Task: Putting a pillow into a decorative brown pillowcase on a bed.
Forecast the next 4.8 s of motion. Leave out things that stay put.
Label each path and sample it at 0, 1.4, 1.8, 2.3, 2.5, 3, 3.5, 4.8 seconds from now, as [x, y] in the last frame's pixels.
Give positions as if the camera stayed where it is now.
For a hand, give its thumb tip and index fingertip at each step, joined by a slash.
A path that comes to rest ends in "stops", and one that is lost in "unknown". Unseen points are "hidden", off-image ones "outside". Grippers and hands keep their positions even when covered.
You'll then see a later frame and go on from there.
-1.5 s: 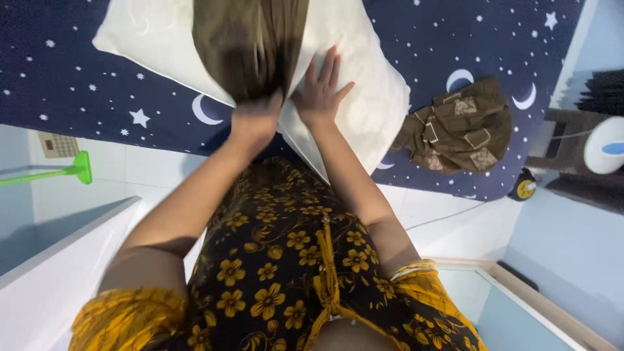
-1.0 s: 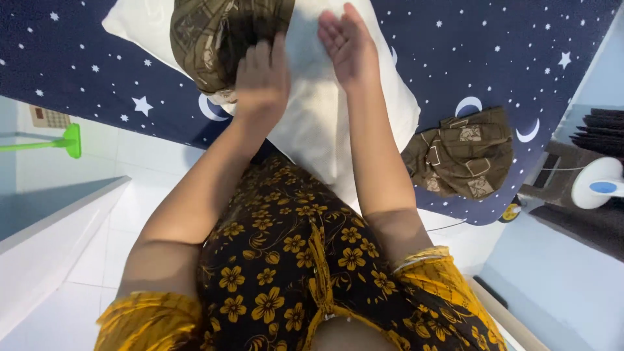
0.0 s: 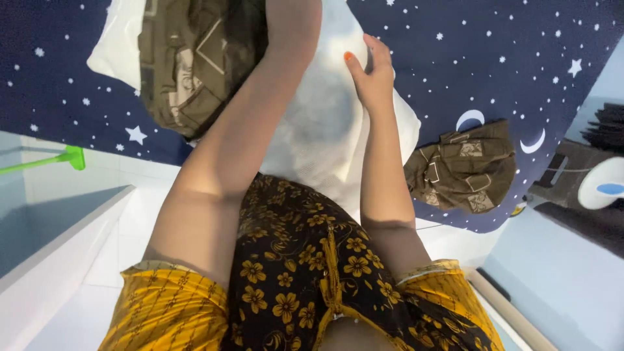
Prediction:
white quilted pillow: [331, 112] [378, 112] [376, 115] [355, 104] [356, 108] [347, 114] [326, 120] [400, 123]
brown patterned pillowcase: [200, 59] [319, 30] [296, 21] [283, 29] [305, 29] [295, 55] [259, 57] hidden
left hand: [303, 8]/[305, 12] [331, 29]/[324, 26] [370, 61]/[367, 54] [285, 54]/[282, 54] [313, 41]/[306, 26] [333, 87]/[330, 89] [288, 94]/[278, 94] unknown
right hand: [347, 56]/[364, 36] [333, 100]/[388, 46] [351, 82]/[396, 44] [313, 93]/[331, 57] [313, 102]/[328, 68] [299, 125]/[305, 99] [358, 74]/[403, 49] [362, 96]/[392, 58]

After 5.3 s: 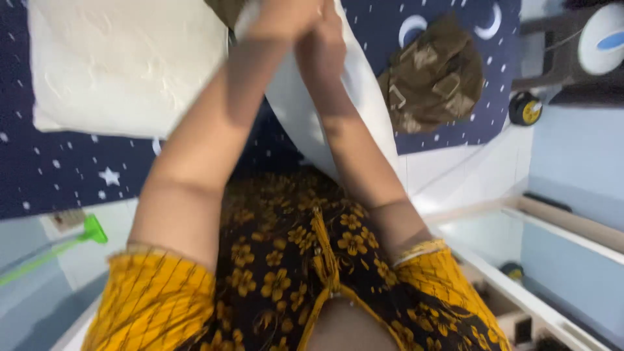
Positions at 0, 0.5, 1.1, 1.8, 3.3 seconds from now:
white quilted pillow: [336, 83] [285, 84] [294, 90] [276, 82] [285, 101]
brown patterned pillowcase: hidden [176, 22] [191, 33] [152, 56] [117, 54]
right hand: [298, 34]/[304, 13] [241, 73]/[238, 36] [261, 85]/[299, 29] [217, 78]/[216, 36] [277, 82]/[298, 45]

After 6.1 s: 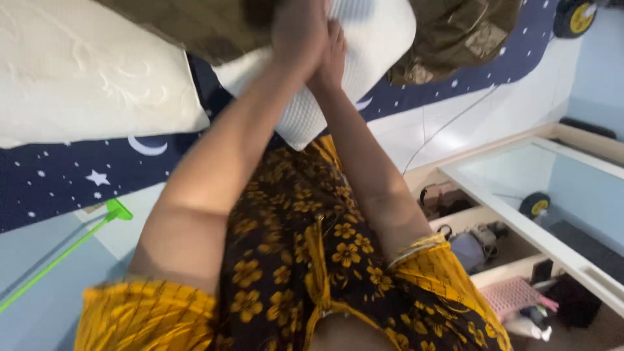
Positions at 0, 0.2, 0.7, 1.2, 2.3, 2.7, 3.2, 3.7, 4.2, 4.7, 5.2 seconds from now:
white quilted pillow: [346, 59] [340, 54] [317, 54] [317, 121] [373, 47] [281, 37] [291, 32] [283, 34] [281, 28] [277, 48] [278, 73]
brown patterned pillowcase: [205, 24] [186, 20] [168, 7] outside [258, 8] [172, 26] [149, 24] [122, 13] [147, 15] [152, 8] outside
left hand: [321, 11]/[313, 2] [280, 54]/[276, 42] [252, 67]/[238, 58] [356, 5]/outside [322, 41]/[304, 46] [191, 68]/[188, 72] outside outside [220, 37]/[211, 46] [212, 75]/[204, 80] unknown
right hand: [292, 46]/[317, 7] [298, 64]/[317, 19] [306, 33]/outside [316, 52]/[334, 19] outside [232, 66]/[235, 32] [255, 76]/[265, 10] [265, 53]/[321, 32] [255, 76]/[259, 74] [277, 11]/outside [280, 27]/outside

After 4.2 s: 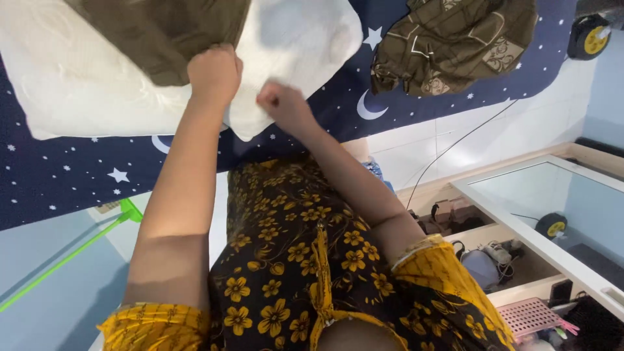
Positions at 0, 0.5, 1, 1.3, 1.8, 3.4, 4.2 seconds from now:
white quilted pillow: [293, 49] [288, 67] [289, 91] [318, 72] [337, 34] [294, 61] [273, 100]
brown patterned pillowcase: [166, 34] [172, 28] [218, 15] outside outside hidden [227, 50]
left hand: [234, 55]/[224, 64] [224, 91]/[216, 96] unknown
right hand: [266, 93]/[269, 91] [289, 33]/outside [292, 49]/[309, 16] [316, 70]/[334, 45] [289, 50]/[308, 33] [261, 71]/[279, 49] [293, 53]/[303, 38]

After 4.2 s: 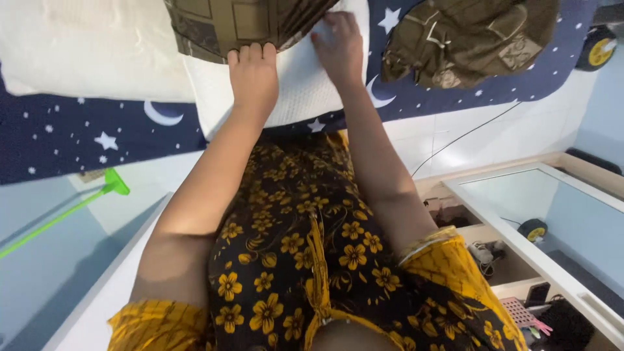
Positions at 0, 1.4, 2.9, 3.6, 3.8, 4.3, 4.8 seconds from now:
white quilted pillow: [288, 83] [417, 18] [328, 96] [323, 42] [321, 39] [327, 79] [339, 66]
brown patterned pillowcase: [244, 24] outside outside outside outside [329, 16] [306, 5]
left hand: [264, 63]/[268, 46] [335, 19]/[331, 8] [337, 49]/[322, 43] [250, 18]/outside outside [363, 78]/[366, 71] [328, 49]/[331, 42]
right hand: [313, 34]/[326, 19] [364, 71]/[387, 25] outside [298, 70]/[319, 22] [300, 74]/[306, 24] [304, 96]/[306, 73] [346, 100]/[353, 77]

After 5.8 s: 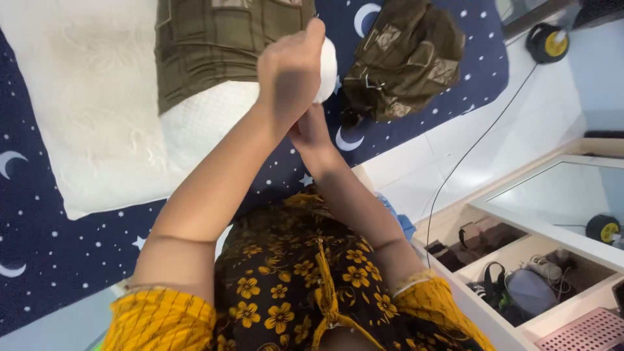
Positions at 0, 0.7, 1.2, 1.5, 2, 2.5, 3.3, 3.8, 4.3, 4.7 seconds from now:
white quilted pillow: [239, 112] [262, 93] [284, 81] [341, 81] [318, 96] [317, 102] [331, 95] [307, 97] [357, 77] [312, 83]
brown patterned pillowcase: [229, 44] [208, 41] [231, 63] [270, 47] [271, 76] [232, 93] [266, 95] [268, 81] [273, 51] [280, 43]
left hand: [311, 42]/[312, 38] [209, 63]/[198, 55] [279, 27]/[285, 32] [256, 74]/[268, 64] [254, 113]/[243, 100] [292, 76]/[288, 77] [267, 155]/[258, 161] unknown
right hand: [295, 93]/[289, 83] [258, 118]/[279, 97] [280, 90]/[292, 78] [289, 62]/[303, 55] [283, 126]/[277, 103] [292, 118]/[305, 121] [309, 117]/[316, 103] [296, 100]/[317, 76] [341, 77]/[340, 78] [275, 96]/[284, 71]

